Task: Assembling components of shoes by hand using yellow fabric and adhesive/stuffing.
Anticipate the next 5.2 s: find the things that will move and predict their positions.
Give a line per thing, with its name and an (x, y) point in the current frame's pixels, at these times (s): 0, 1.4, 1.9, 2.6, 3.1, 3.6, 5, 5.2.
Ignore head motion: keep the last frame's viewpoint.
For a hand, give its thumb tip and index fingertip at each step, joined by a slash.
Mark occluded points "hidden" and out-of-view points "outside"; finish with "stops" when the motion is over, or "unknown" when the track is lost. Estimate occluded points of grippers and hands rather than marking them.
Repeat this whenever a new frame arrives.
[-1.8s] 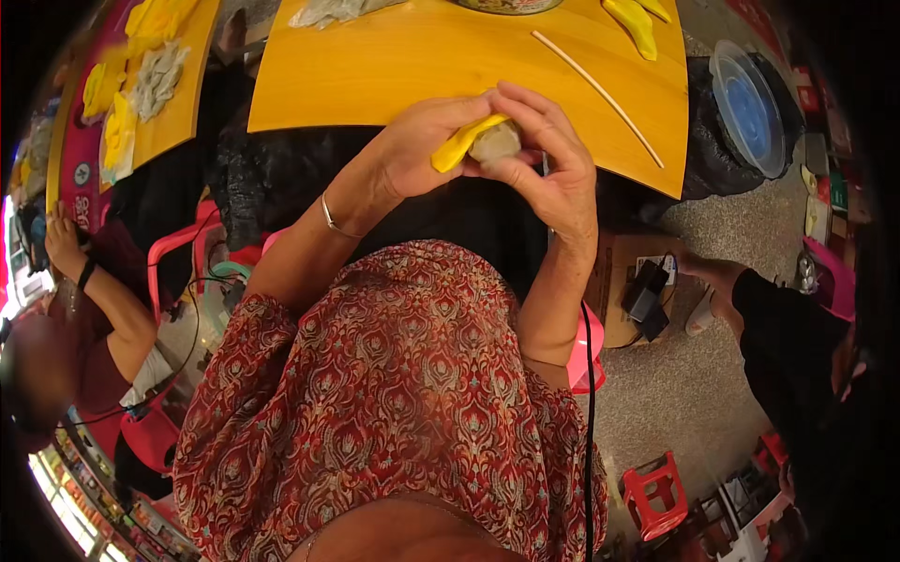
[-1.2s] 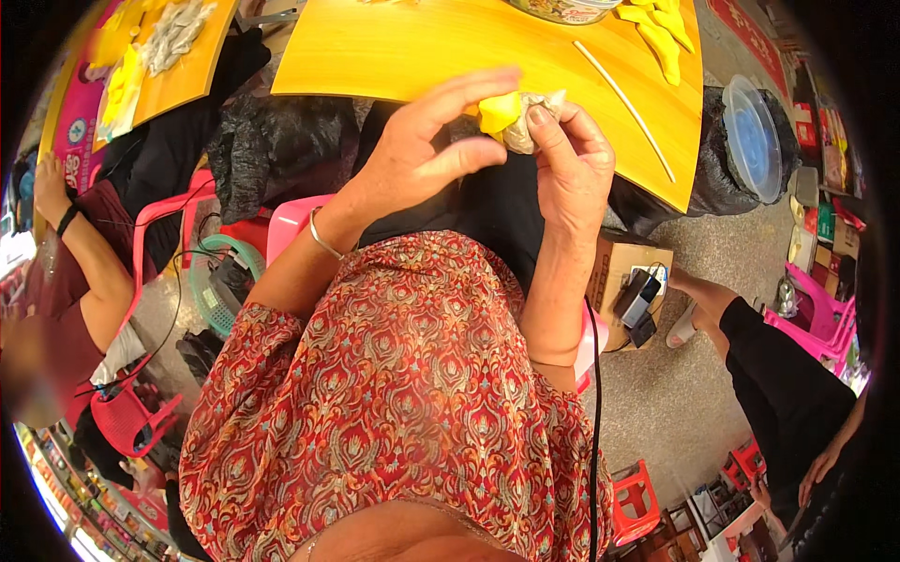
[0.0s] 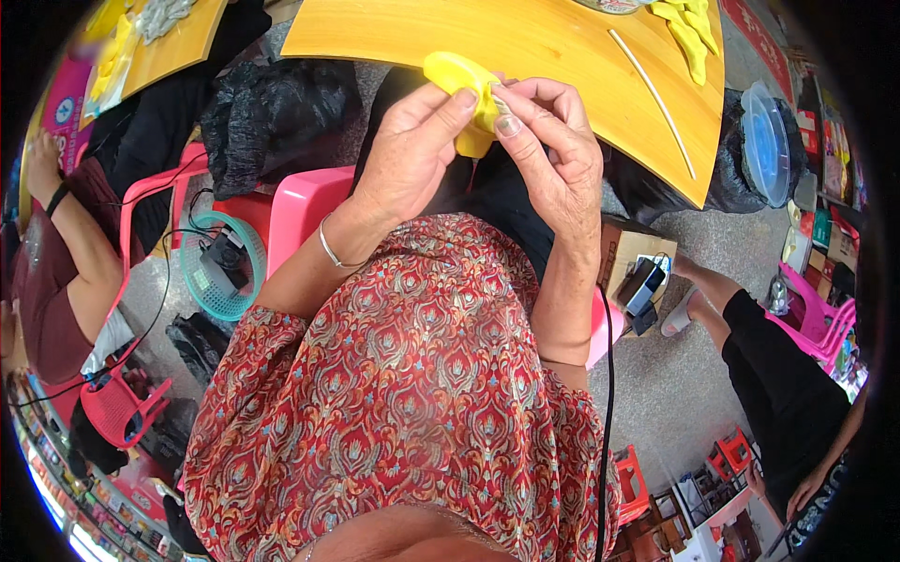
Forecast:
yellow fabric shell: (470, 96) (486, 102) (483, 107) (489, 105) (491, 101) (499, 108) (523, 77) (524, 71)
small grey stuffing packet: (502, 107) (512, 126) (518, 126) (503, 122) hidden hidden (527, 112) (526, 110)
left hand: (457, 86)/(485, 74) (487, 102)/(515, 84) (471, 89)/(501, 82) (463, 82)/(487, 67) (477, 87)/(507, 77) (493, 100)/(521, 86) (507, 110)/(505, 96) (506, 101)/(505, 88)
right hand: (495, 126)/(497, 96) (512, 137)/(508, 104) (510, 127)/(512, 106) (505, 142)/(507, 120) (517, 130)/(514, 93) (515, 138)/(508, 108) (538, 114)/(537, 88) (542, 118)/(540, 88)

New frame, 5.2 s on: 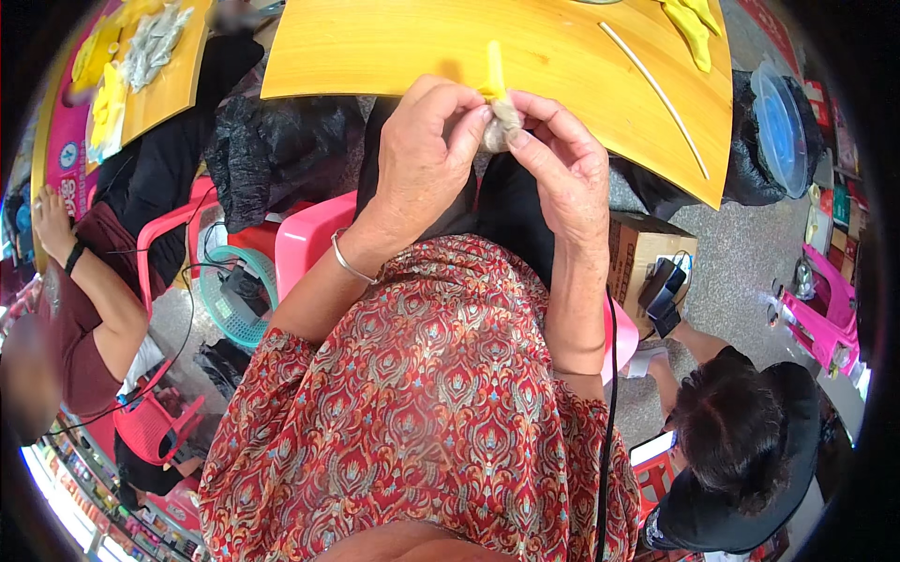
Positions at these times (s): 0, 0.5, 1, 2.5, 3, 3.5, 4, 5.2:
yellow fabric shell: (494, 81) (506, 86) (532, 87) (521, 104) (513, 85) (528, 98) (537, 102) (505, 141)
small grey stuffing packet: (501, 124) (513, 118) (523, 126) (529, 144) (515, 136) (534, 137) (552, 138) hidden
left hand: (481, 116)/(476, 103) (511, 135)/(504, 127) (507, 122)/(505, 101) (516, 137)/(510, 133) (494, 117)/(490, 113) (528, 136)/(532, 130) (525, 86)/(551, 86) (499, 143)/(526, 123)
right hand: (516, 132)/(513, 98) (507, 131)/(515, 111) (529, 131)/(539, 108) (533, 138)/(544, 115) (531, 135)/(534, 122) (542, 118)/(556, 104) (557, 96)/(566, 94) (531, 160)/(520, 127)

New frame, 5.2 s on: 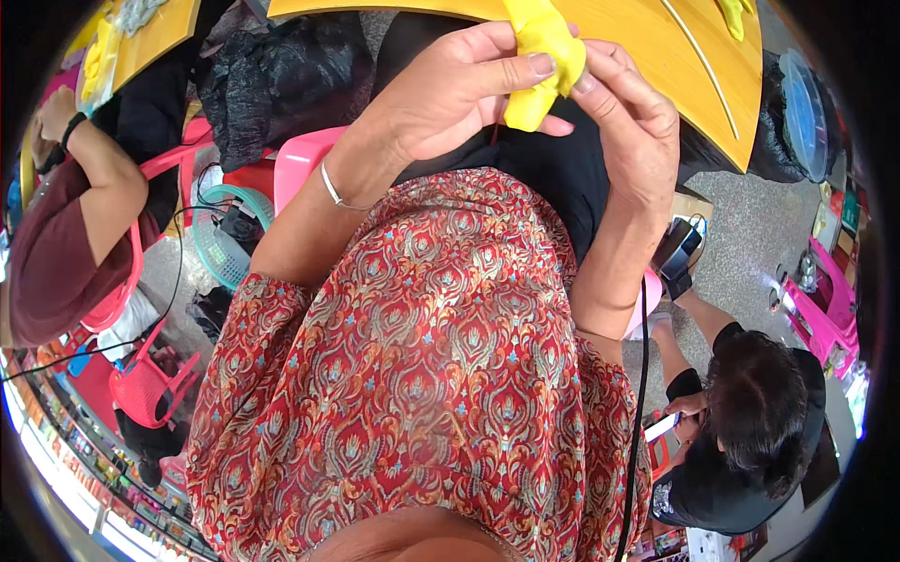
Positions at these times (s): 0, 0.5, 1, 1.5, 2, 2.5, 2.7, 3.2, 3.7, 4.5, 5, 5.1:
yellow fabric shell: (547, 59) (540, 68) (541, 52) (499, 28) (500, 25) (493, 16) (505, 15) (529, 11) (560, 33) (542, 16) (559, 7) (554, 6)
small grey stuffing packet: hidden hidden (565, 70) (534, 54) (545, 51) (512, 56) (504, 40) (545, 38) (588, 40) (569, 37) (592, 35) (582, 31)
left hand: (543, 56)/(568, 45) (552, 62)/(574, 59) (527, 92)/(506, 3) (479, 16)/(512, 2) (474, 16)/outside (484, 13)/outside (501, 4)/outside outside/(541, 0) (546, 7)/outside outside (562, 4)/outside outside
right hand: (574, 82)/(563, 47) (560, 89)/(561, 31) (579, 38)/(581, 34) (496, 75)/(526, 29) (507, 67)/(536, 38) (495, 74)/(523, 36) (488, 74)/(497, 34) (516, 59)/(520, 35) (578, 65)/(608, 32) (561, 66)/(594, 30) (581, 62)/(604, 41) (572, 59)/(596, 37)

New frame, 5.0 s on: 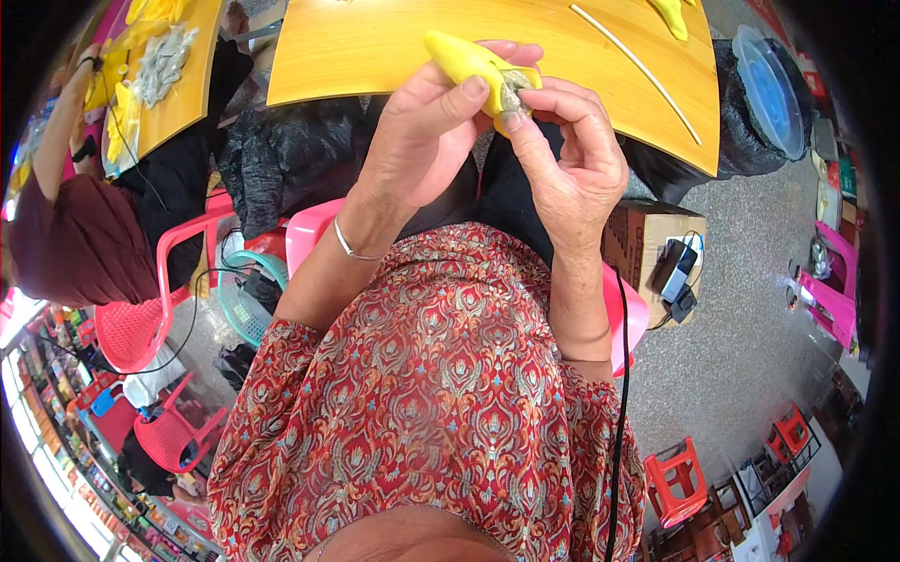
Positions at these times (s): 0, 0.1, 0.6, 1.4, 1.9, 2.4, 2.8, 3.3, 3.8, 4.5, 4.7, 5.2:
yellow fabric shell: (481, 74) (477, 75) (492, 93) (489, 68) (449, 46) (439, 93) (441, 160) (477, 163) (463, 150) (444, 153) (452, 153) (479, 162)
small grey stuffing packet: (512, 91) (504, 90) (518, 101) (492, 66) (477, 48) (462, 83) (478, 164) hidden hidden hidden hidden hidden
left hand: (475, 75)/(511, 42) (468, 71)/(506, 46) (481, 58)/(515, 63) (489, 82)/(498, 52) (440, 37)/(459, 24) (410, 64)/(457, 47) (386, 131)/(474, 89) (458, 150)/(517, 114) (467, 158)/(516, 106) (449, 151)/(489, 87) (464, 161)/(494, 85) (505, 174)/(524, 123)
right hand: (510, 118)/(524, 93) (501, 117)/(515, 92) (520, 121)/(535, 97) (513, 74)/(506, 72) (470, 65)/(490, 39) (461, 146)/(474, 107) (462, 217)/(480, 168) (468, 220)/(490, 159) (453, 211)/(465, 152) (488, 218)/(499, 161) (478, 228)/(489, 162) (457, 232)/(478, 152)

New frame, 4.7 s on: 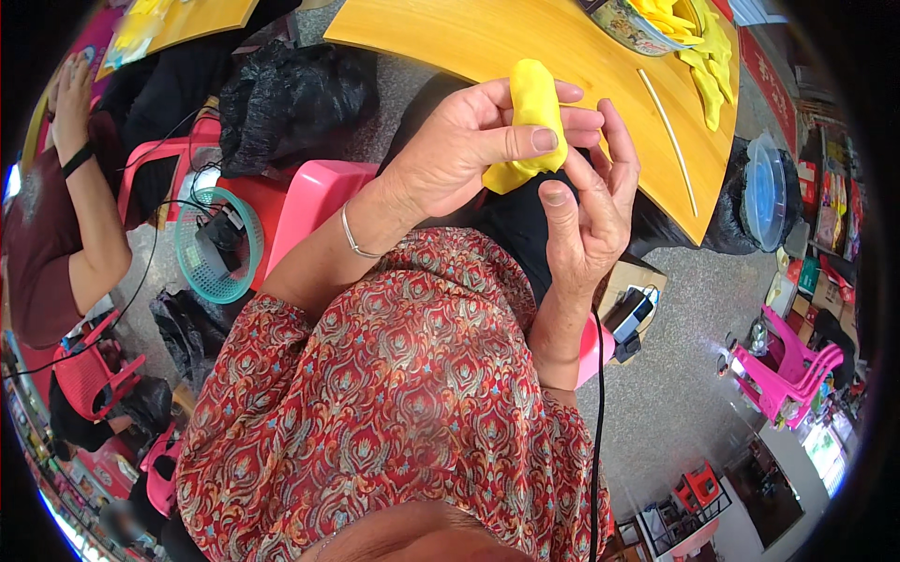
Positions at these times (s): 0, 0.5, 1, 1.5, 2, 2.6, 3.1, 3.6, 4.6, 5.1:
yellow fabric shell: (534, 124) (540, 140) (514, 135) (505, 130) (500, 132) (507, 132) (491, 118) (513, 129) stops
small grey stuffing packet: hidden hidden (539, 142) (525, 137) (526, 142) (518, 138) (524, 137) (529, 136) hidden hidden
left hand: (552, 131)/(575, 94) (562, 154)/(575, 127) (502, 88)/(553, 106) (486, 79)/(548, 90) (480, 83)/(536, 89) (499, 121)/(525, 111) (504, 121)/(493, 83) (495, 118)/(523, 103) (533, 149)/(534, 109) (520, 123)/(538, 108)
right hand: (533, 183)/(557, 140) (510, 183)/(540, 134) (550, 152)/(564, 132) (525, 156)/(536, 144) (530, 152)/(536, 140) (540, 145)/(545, 130) (522, 143)/(532, 136) (555, 135)/(561, 124) (514, 171)/(513, 126) (520, 145)/(525, 116)

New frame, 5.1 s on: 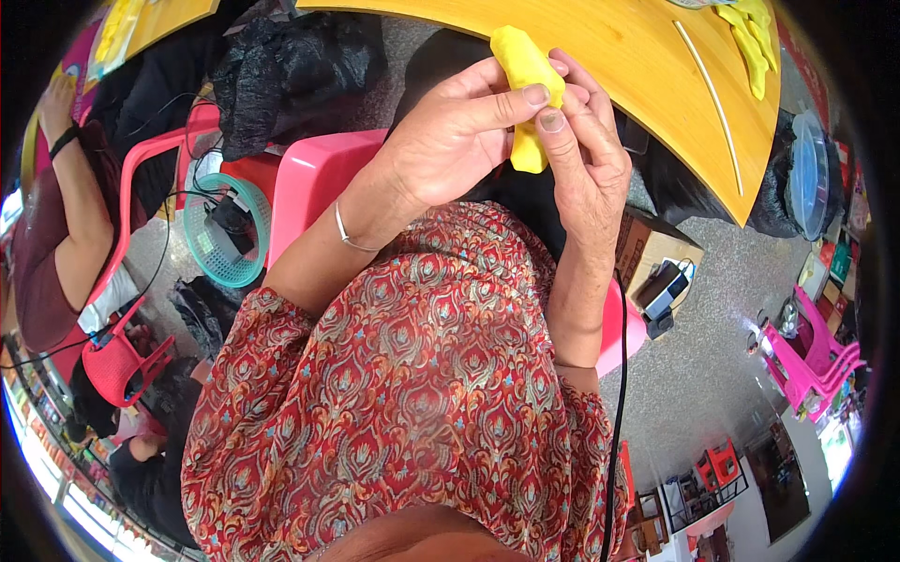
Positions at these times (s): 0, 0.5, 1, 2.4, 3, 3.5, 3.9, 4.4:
yellow fabric shell: (532, 93) (508, 66) (515, 51) (528, 75) (502, 74) (511, 68) (497, 54) (501, 67)
left hand: (536, 89)/(558, 69) (497, 47)/(514, 30) (514, 39)/(523, 18) (537, 76)/(544, 45) (429, 22)/(512, 29) (486, 36)/(531, 45) (481, 33)/(516, 32) (502, 55)/(533, 46)
right hand: (538, 115)/(542, 79) (518, 116)/(546, 73) (516, 104)/(536, 75) (576, 102)/(560, 94) (527, 104)/(534, 69) (539, 105)/(535, 74) (503, 114)/(493, 96) (566, 117)/(562, 104)

